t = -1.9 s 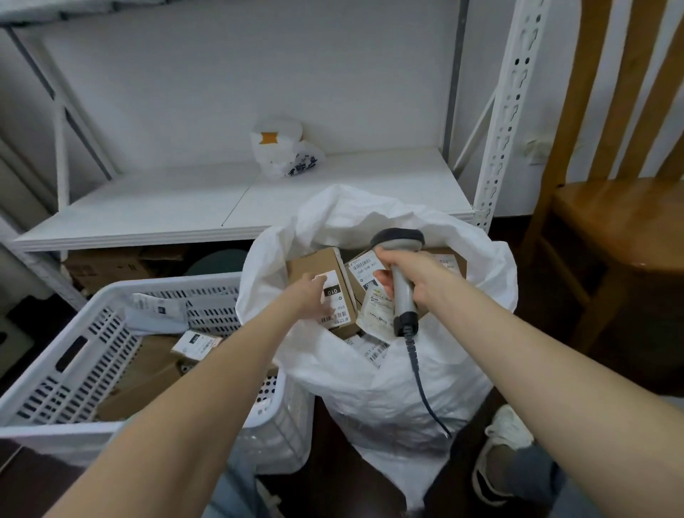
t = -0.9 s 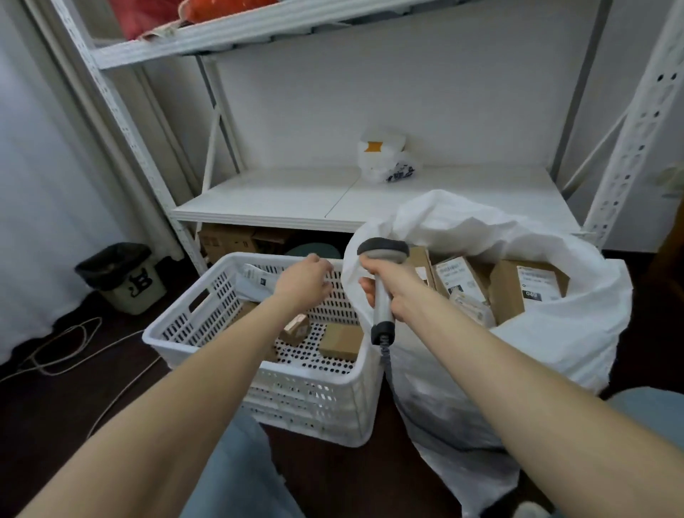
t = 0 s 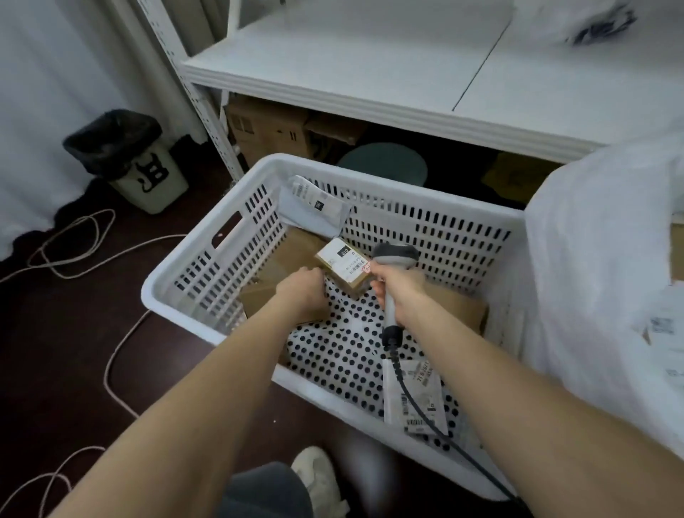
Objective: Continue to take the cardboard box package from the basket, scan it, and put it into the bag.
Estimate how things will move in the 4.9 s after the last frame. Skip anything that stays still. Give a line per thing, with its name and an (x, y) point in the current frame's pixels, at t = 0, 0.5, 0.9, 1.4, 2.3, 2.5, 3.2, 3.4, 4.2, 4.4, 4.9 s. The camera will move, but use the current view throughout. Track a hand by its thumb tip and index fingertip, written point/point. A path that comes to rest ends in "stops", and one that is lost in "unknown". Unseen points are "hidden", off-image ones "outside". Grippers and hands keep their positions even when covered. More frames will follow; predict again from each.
handheld barcode scanner: (393, 286) (375, 304) (385, 313) (381, 324) (452, 329) (513, 332) outside outside outside outside outside
cardboard box with white label and small corner sticker: (273, 301) (275, 297) (284, 317) (284, 317) (378, 291) (407, 308) (433, 373) (441, 377) (440, 386) (438, 384) (443, 350)
left hand: (324, 299)/(318, 277) (319, 305)/(307, 267) (308, 311)/(315, 297) (308, 317)/(321, 304) (297, 298)/(334, 258) (307, 283)/(306, 265) (375, 378)/(356, 343) (380, 380)/(360, 341) (382, 381)/(368, 346) (382, 380)/(366, 344) (366, 328)/(355, 307)
right hand: (368, 268)/(372, 276) (353, 289)/(356, 295) (364, 297)/(366, 305) (359, 306)/(362, 315) (412, 303)/(420, 303) (437, 338)/(454, 313) outside outside outside outside outside

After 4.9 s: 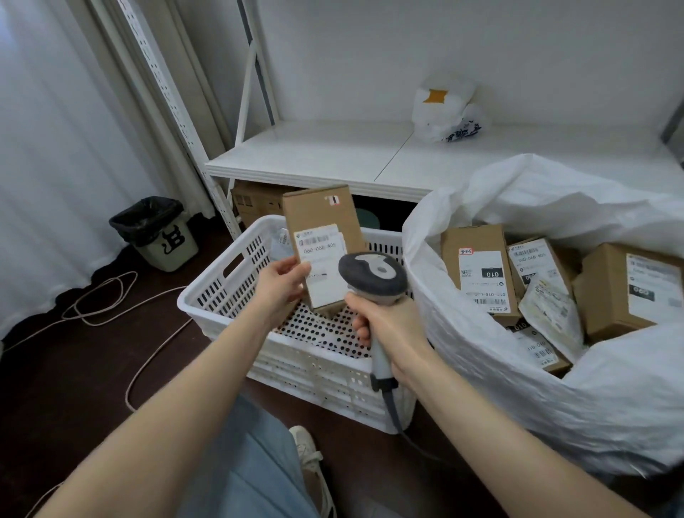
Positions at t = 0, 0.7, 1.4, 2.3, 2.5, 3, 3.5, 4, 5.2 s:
handheld barcode scanner: (377, 304) (640, 237) (380, 257) (362, 300) (365, 310) (358, 320) (348, 264) (392, 272) (411, 354)
cardboard box with white label and small corner sticker: (325, 246) (546, 258) (559, 280) stops
small taped cardboard box with 010 label: (323, 293) (323, 293) (323, 293) (330, 298) (334, 319) (341, 329) (315, 259) (338, 262) (355, 296)
left hand: (310, 267)/(306, 262) (544, 263)/(536, 258) (340, 258)/(339, 256) (329, 296)/(316, 274) (332, 316)/(314, 312) (335, 319)/(333, 324) (299, 254)/(303, 259) (319, 272)/(319, 268) (348, 324)/(330, 300)
right hand: (344, 298)/(347, 308) (610, 204)/(613, 216) (355, 242)/(356, 250) (348, 293)/(349, 296) (349, 301)/(354, 309) (344, 309)/(344, 315) (326, 253)/(328, 256) (365, 258)/(365, 257) (373, 348)/(381, 367)

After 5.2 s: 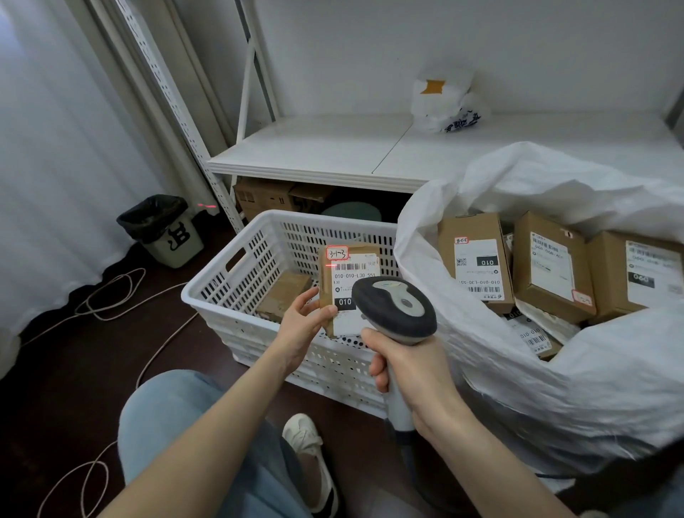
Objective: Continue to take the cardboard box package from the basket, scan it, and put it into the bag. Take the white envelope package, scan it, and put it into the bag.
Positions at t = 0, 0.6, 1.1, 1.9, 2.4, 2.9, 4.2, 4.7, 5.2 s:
handheld barcode scanner: (395, 336) (393, 322) (619, 173) (512, 218) (354, 266) (366, 296) (360, 269) (384, 266) (410, 265)
small taped cardboard box with 010 label: (351, 286) (347, 277) (506, 218) (568, 313) stops
white envelope package with 060 label: (331, 309) (331, 309) (331, 309) (331, 309) (331, 309) (332, 301) (301, 261) (315, 271) (334, 272)
left hand: (340, 311)/(324, 290) (337, 299)/(319, 283) (513, 219)/(491, 196) (408, 203)/(417, 199) (323, 285)/(315, 279) (328, 301)/(304, 294) (296, 233)/(300, 228) (290, 217)/(292, 199) (304, 270)/(307, 270)
right hand: (359, 332)/(365, 349) (358, 316)/(360, 330) (583, 137)/(576, 153) (480, 192)/(483, 202) (336, 257)/(338, 265) (354, 290)/(354, 295) (337, 266)/(342, 269) (350, 270)/(359, 263) (381, 277)/(390, 261)

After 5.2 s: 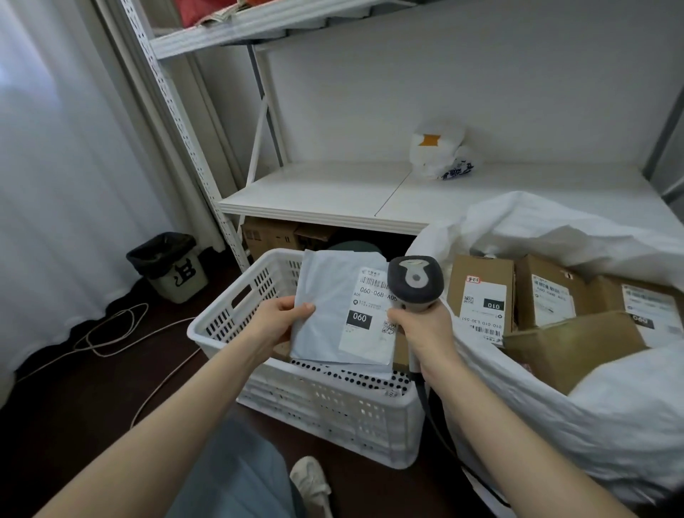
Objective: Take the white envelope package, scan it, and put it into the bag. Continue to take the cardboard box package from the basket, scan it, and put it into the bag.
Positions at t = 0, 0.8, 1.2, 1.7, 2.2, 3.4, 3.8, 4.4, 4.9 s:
handheld barcode scanner: (415, 304) (403, 359) (400, 356) (404, 330) (571, 242) (502, 268) (359, 308) (393, 335) (392, 346)
white envelope package with 060 label: (342, 310) (338, 315) (337, 316) (334, 290) (481, 226) (556, 287) stops
long flat cardboard box with 060 label: (397, 341) (397, 341) (397, 341) (397, 341) (397, 341) (397, 341) (397, 341) (377, 334) (361, 343)
left hand: (314, 308)/(317, 308) (313, 324)/(313, 320) (313, 324)/(312, 318) (310, 302)/(312, 300) (462, 225)/(458, 223) (421, 241)/(425, 232) (330, 303)/(332, 299) (362, 356)/(368, 332) (345, 360)/(361, 347)
right hand: (388, 316)/(396, 301) (373, 353)/(378, 367) (369, 352)/(373, 364) (373, 323)/(374, 332) (540, 217)/(537, 225) (476, 248)/(481, 256) (336, 300)/(338, 307) (380, 329)/(381, 332) (379, 340)/(379, 344)

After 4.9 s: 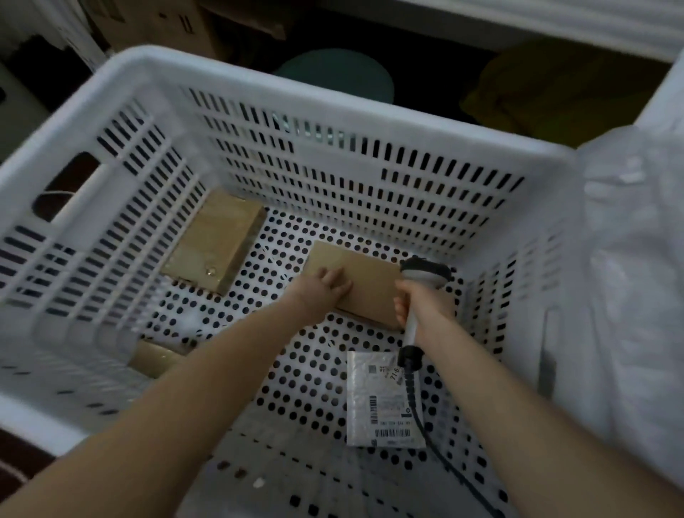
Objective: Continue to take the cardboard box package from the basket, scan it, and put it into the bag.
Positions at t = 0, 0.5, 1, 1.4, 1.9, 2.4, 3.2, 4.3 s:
handheld barcode scanner: (419, 301) (388, 311) (425, 325) hidden hidden hidden hidden hidden
long flat cardboard box with 060 label: (357, 284) (334, 293) (298, 294) hidden hidden hidden hidden outside
left hand: (324, 306)/(352, 279) (309, 280)/(289, 276) (215, 215)/(195, 225) unknown
right hand: (393, 286)/(394, 294) (362, 288)/(371, 298) (388, 292)/(390, 293) unknown

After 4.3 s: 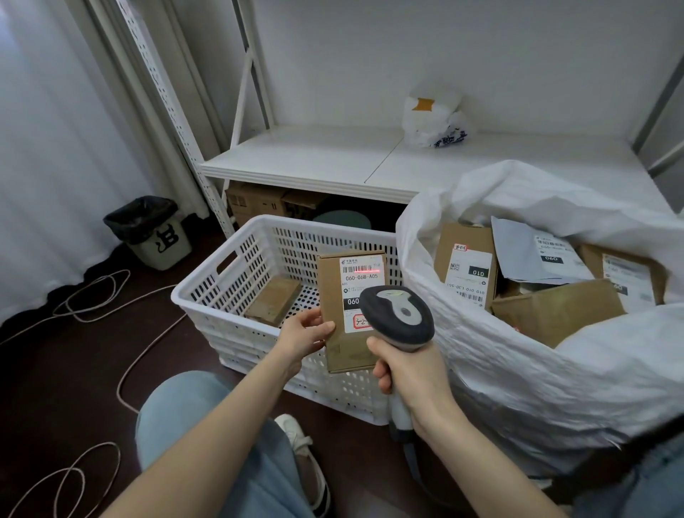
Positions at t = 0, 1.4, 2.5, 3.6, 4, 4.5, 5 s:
handheld barcode scanner: (398, 344) (405, 345) (670, 213) (479, 235) (356, 274) (376, 302) (378, 314)
long flat cardboard box with 060 label: (355, 310) (360, 306) (555, 239) (578, 248) (578, 248) hidden hidden
small white plastic mailer with barcodes: (360, 360) (360, 360) (360, 360) (360, 360) (360, 360) (360, 360) (364, 380)
left hand: (333, 326)/(328, 312) (338, 322)/(333, 309) (547, 225)/(535, 232) (395, 224)/(399, 217) (318, 287)/(316, 281) (351, 345)/(349, 331) (356, 364)/(355, 353)
right hand: (368, 342)/(371, 358) (373, 344)/(379, 360) (639, 185)/(634, 192) (450, 218)/(452, 222) (337, 262)/(337, 266) (360, 295)/(364, 299) (363, 307)/(366, 310)

